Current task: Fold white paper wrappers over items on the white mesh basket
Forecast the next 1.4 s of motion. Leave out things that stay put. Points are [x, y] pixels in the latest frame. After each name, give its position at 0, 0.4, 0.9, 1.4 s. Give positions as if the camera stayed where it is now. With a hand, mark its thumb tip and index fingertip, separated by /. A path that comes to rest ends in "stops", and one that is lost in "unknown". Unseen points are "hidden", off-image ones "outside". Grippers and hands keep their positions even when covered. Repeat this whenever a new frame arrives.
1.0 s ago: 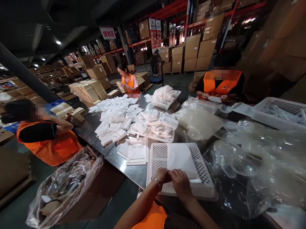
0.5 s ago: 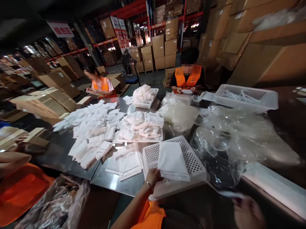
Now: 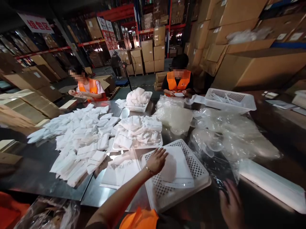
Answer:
white paper wrapper: [176, 167] [176, 168] [177, 165] [174, 158]
left hand: [163, 161]/[167, 156] [163, 168]/[171, 162] [167, 178]/[174, 172] [160, 159]/[162, 167]

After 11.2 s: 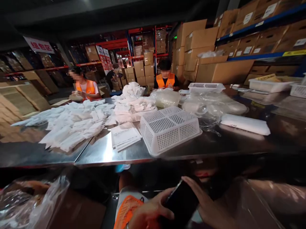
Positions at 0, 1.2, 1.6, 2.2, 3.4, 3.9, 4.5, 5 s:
black smartphone: [181, 205] [166, 178] [164, 178] [168, 186] stops
left hand: [174, 218]/[180, 192] [153, 169]/[162, 164] [151, 172]/[160, 165] unknown
right hand: [193, 200]/[183, 179] [177, 191]/[178, 173] [173, 195]/[170, 172] [174, 188]/[176, 178] [169, 190]/[172, 181] [171, 185]/[172, 178] [173, 186]/[174, 181] [171, 190]/[175, 178]

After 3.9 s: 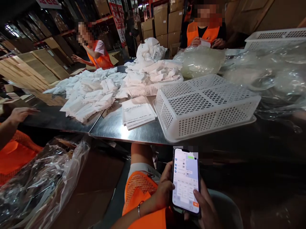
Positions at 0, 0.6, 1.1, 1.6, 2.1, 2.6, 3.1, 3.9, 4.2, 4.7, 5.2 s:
black smartphone: [186, 181] [186, 182] [186, 183] [187, 182] [187, 181] [188, 180] [186, 179] [181, 174] [179, 173] [183, 175] [184, 178]
left hand: [175, 189]/[180, 163] [176, 189]/[179, 164] [176, 193]/[180, 163] [176, 194]/[180, 161] [180, 189]/[179, 163] [178, 192]/[180, 162] [174, 194]/[177, 159] [171, 187]/[172, 159] [167, 183]/[172, 156] [171, 191]/[174, 159] [173, 190]/[176, 164]
right hand: [191, 184]/[192, 170] [194, 185]/[193, 173] [190, 191]/[195, 171] [192, 188]/[196, 169] [190, 187]/[196, 169] [184, 185]/[199, 167] [192, 189]/[197, 166] [179, 181]/[192, 162] [180, 189]/[190, 162] [179, 182]/[191, 160] [188, 182]/[192, 163]

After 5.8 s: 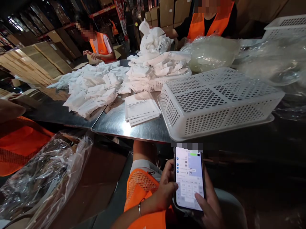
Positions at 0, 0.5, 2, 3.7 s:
black smartphone: [189, 179] [191, 178] [186, 174] [182, 176]
left hand: [179, 189]/[181, 165] [181, 195]/[183, 166] [175, 188]/[177, 158] [177, 166]/[172, 161]
right hand: [196, 187]/[200, 166] [199, 178]/[191, 171] [198, 196]/[197, 167] [192, 198]/[195, 169]

